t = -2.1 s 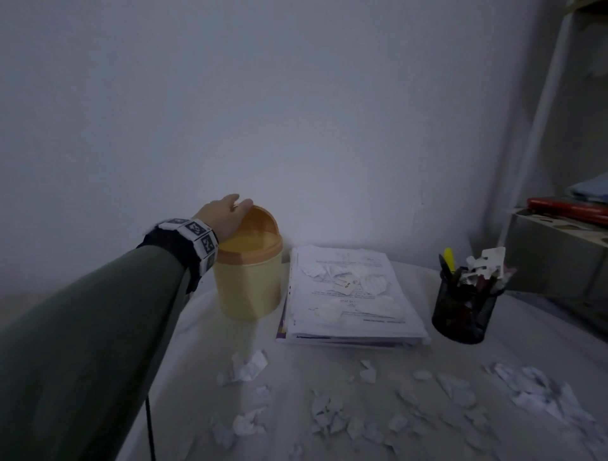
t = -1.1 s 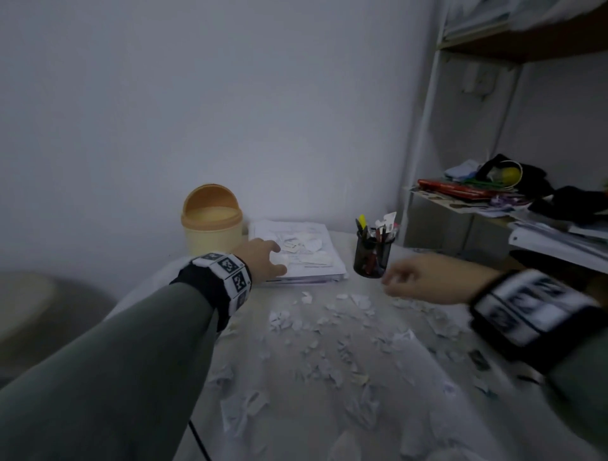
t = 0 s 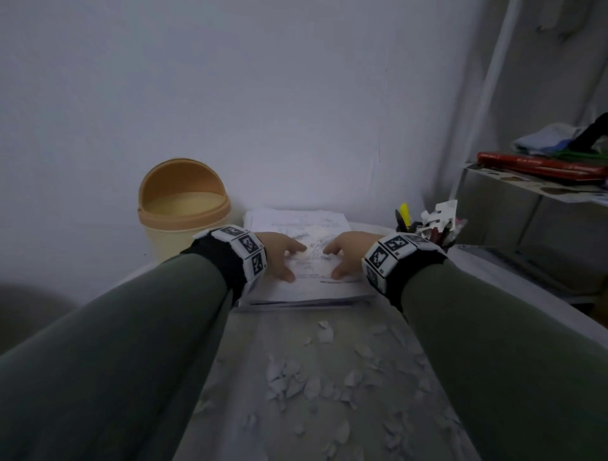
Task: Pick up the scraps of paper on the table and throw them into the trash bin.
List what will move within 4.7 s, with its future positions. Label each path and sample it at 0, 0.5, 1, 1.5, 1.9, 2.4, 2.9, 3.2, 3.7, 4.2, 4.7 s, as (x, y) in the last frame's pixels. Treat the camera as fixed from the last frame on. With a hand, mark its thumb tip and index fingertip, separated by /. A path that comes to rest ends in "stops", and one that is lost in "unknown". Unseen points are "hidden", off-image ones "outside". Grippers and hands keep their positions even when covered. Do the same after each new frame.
small bunch of white paper scraps: (300, 249) (300, 267) (249, 224) (166, 176) (167, 186) hidden hidden hidden hidden hidden hidden
crumpled white paper scrap: (327, 249) (332, 270) (294, 231) (205, 185) (203, 202) hidden hidden hidden hidden hidden hidden
small white paper scrap: hidden hidden hidden hidden hidden hidden (286, 237) (286, 237) (277, 258) (269, 242) (178, 173)
small torn white paper scrap: hidden hidden hidden hidden hidden hidden (304, 237) (304, 237) (307, 255) (296, 241) (211, 182)
left hand: (296, 278)/(303, 243) (297, 261)/(285, 268) (236, 204)/(242, 204) (152, 160)/(163, 159) (166, 182)/(171, 173) (185, 193)/(176, 156) (269, 222)/(268, 209) (282, 254)/(288, 230) (277, 254)/(278, 253) (262, 240)/(273, 237) (179, 167)/(188, 169)
right hand: (331, 277)/(325, 249) (338, 273)/(333, 265) (308, 224)/(301, 224) (209, 177)/(213, 175) (201, 202)/(203, 190) (236, 188)/(226, 179) (309, 253)/(312, 222) (308, 259)/(303, 224) (308, 260)/(313, 247) (304, 243)/(306, 236) (216, 185)/(218, 179)

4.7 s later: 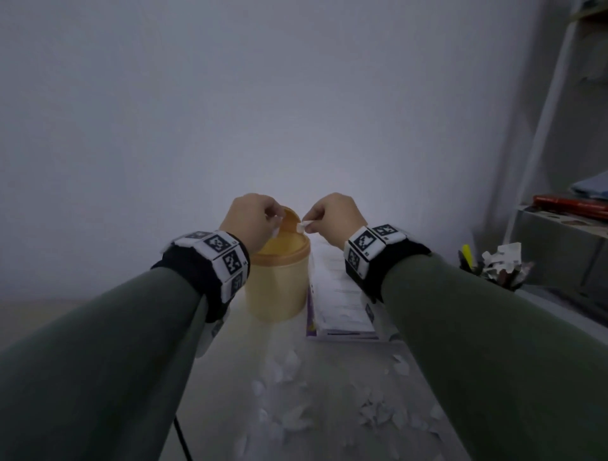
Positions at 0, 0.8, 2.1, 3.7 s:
small white paper scrap: (278, 220) (261, 242) hidden hidden
small torn white paper scrap: (304, 226) (268, 248) hidden hidden
left hand: (277, 214)/(281, 215) (255, 241)/(267, 230) (343, 296)/(353, 299) (488, 315)/(467, 286)
right hand: (303, 228)/(303, 223) (271, 254)/(269, 242) (370, 284)/(362, 282) (514, 295)/(512, 285)

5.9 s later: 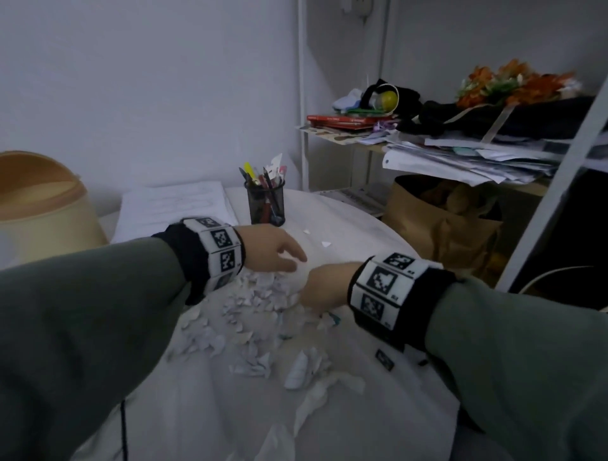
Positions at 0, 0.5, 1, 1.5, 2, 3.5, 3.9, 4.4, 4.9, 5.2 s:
pile of torn paper scraps: (257, 309) (282, 307) (267, 318) (262, 307) (238, 307) (227, 309) (228, 317) (231, 317) (234, 322) (245, 322)
left hand: (301, 264)/(309, 258) (307, 235)/(316, 222) (287, 267)/(295, 259) (294, 372)/(329, 349) (248, 395)/(282, 372) (239, 374)/(258, 365) (198, 265)/(195, 251) (202, 272)/(197, 270) (196, 272)/(215, 261) (210, 283)/(221, 273)
right hand: (310, 295)/(311, 293) (325, 244)/(325, 237) (314, 294)/(314, 292) (330, 351)/(335, 329) (296, 371)/(283, 356) (260, 348)/(268, 339) (232, 265)/(239, 265) (243, 272)/(238, 264) (231, 255)/(228, 251) (238, 262)/(235, 251)

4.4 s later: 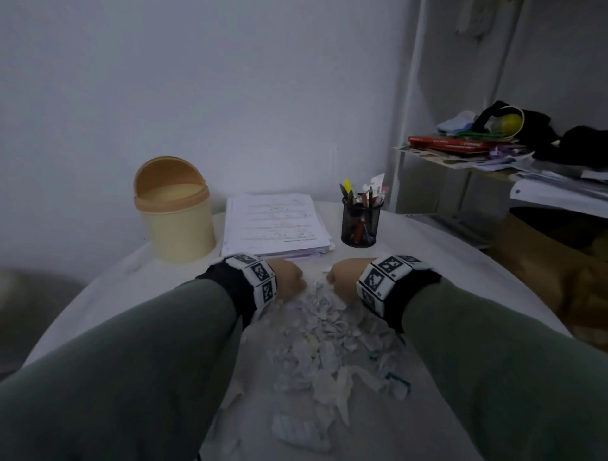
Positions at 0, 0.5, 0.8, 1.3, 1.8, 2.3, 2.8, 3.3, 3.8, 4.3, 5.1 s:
pile of torn paper scraps: (323, 333) (331, 340) (337, 341) (326, 352) (266, 349) (266, 349) (281, 346) (262, 342) (271, 347) (262, 358) (250, 387)
left hand: (303, 283)/(294, 279) (302, 282)/(316, 274) (311, 295)/(317, 286) (285, 299)/(297, 293) (167, 294)/(172, 278) (175, 309)/(175, 314) (191, 302)/(206, 290) (174, 299)/(187, 285) (172, 317)/(183, 311) (175, 345)/(192, 316) (215, 390)/(200, 348)
right hand: (341, 289)/(333, 279) (335, 271)/(327, 266) (334, 277)/(329, 266) (312, 293)/(313, 292) (208, 274)/(205, 270) (218, 299)/(210, 281) (246, 297)/(253, 300) (206, 280)/(202, 274) (228, 303)/(232, 296) (243, 330)/(257, 330) (244, 377)/(233, 364)

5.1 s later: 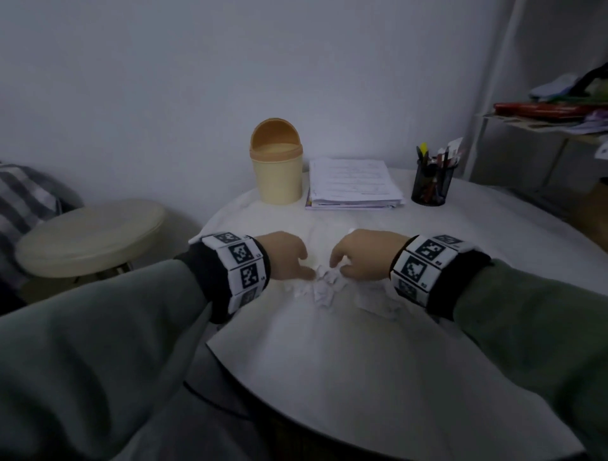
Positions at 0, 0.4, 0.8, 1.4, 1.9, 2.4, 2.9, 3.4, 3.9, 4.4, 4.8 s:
pile of torn paper scraps: (337, 280) (372, 257) (385, 270) (383, 268) (380, 262) (359, 254) (384, 266) (384, 274) (382, 275) (369, 266) (369, 266)
handful of white paper scraps: hidden hidden hidden hidden hidden hidden (369, 246) (371, 260) (367, 254) (349, 221) (337, 207)
handful of crumpled paper scraps: hidden hidden hidden hidden hidden hidden (413, 255) (405, 264) (401, 251) (391, 219) (380, 198)
small teal and white scrap: (456, 299) (456, 299) (456, 299) (448, 295) (453, 310) (458, 325) (464, 343) stops
left hand: (319, 270)/(305, 250) (322, 297)/(317, 281) (378, 281)/(363, 275) (380, 276)/(363, 286) (370, 278)/(361, 284) (323, 267)/(313, 276) (374, 251)/(371, 238) (369, 273)/(376, 252) (371, 260)/(367, 247) (356, 226)/(346, 216) (342, 212)/(330, 205)
right hand: (338, 266)/(328, 261) (333, 306)/(326, 305) (402, 266)/(404, 265) (405, 287)/(408, 291) (394, 290)/(391, 293) (360, 293)/(360, 296) (413, 255)/(412, 248) (412, 282)/(406, 262) (406, 260)/(407, 255) (393, 228)/(396, 223) (382, 204)/(380, 202)

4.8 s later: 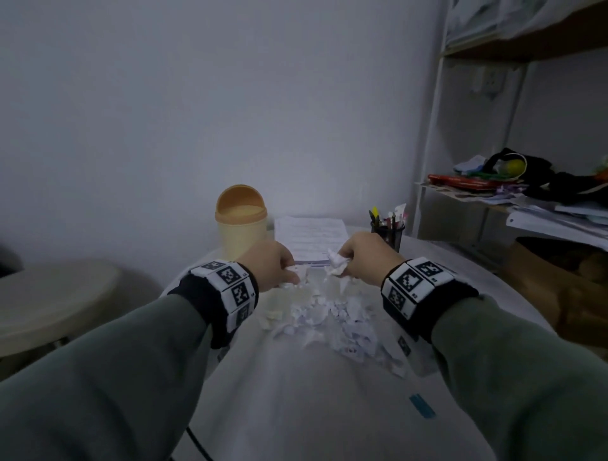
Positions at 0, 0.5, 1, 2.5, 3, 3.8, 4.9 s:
handful of white paper scraps: (297, 273) (260, 218) (239, 197) (241, 210) hidden hidden hidden
handful of crumpled paper scraps: (336, 263) (292, 216) (256, 192) (249, 210) (250, 210) hidden hidden
left hand: (302, 278)/(291, 271) (263, 222)/(246, 221) (241, 197)/(233, 199) (237, 209)/(243, 198) (233, 201)/(235, 202) (235, 216)/(230, 220) (294, 328)/(293, 296)
right hand: (339, 269)/(337, 267) (286, 222)/(289, 220) (261, 189)/(258, 193) (260, 204)/(254, 207) (261, 205)/(254, 206) (249, 215)/(240, 199) (336, 325)/(338, 294)

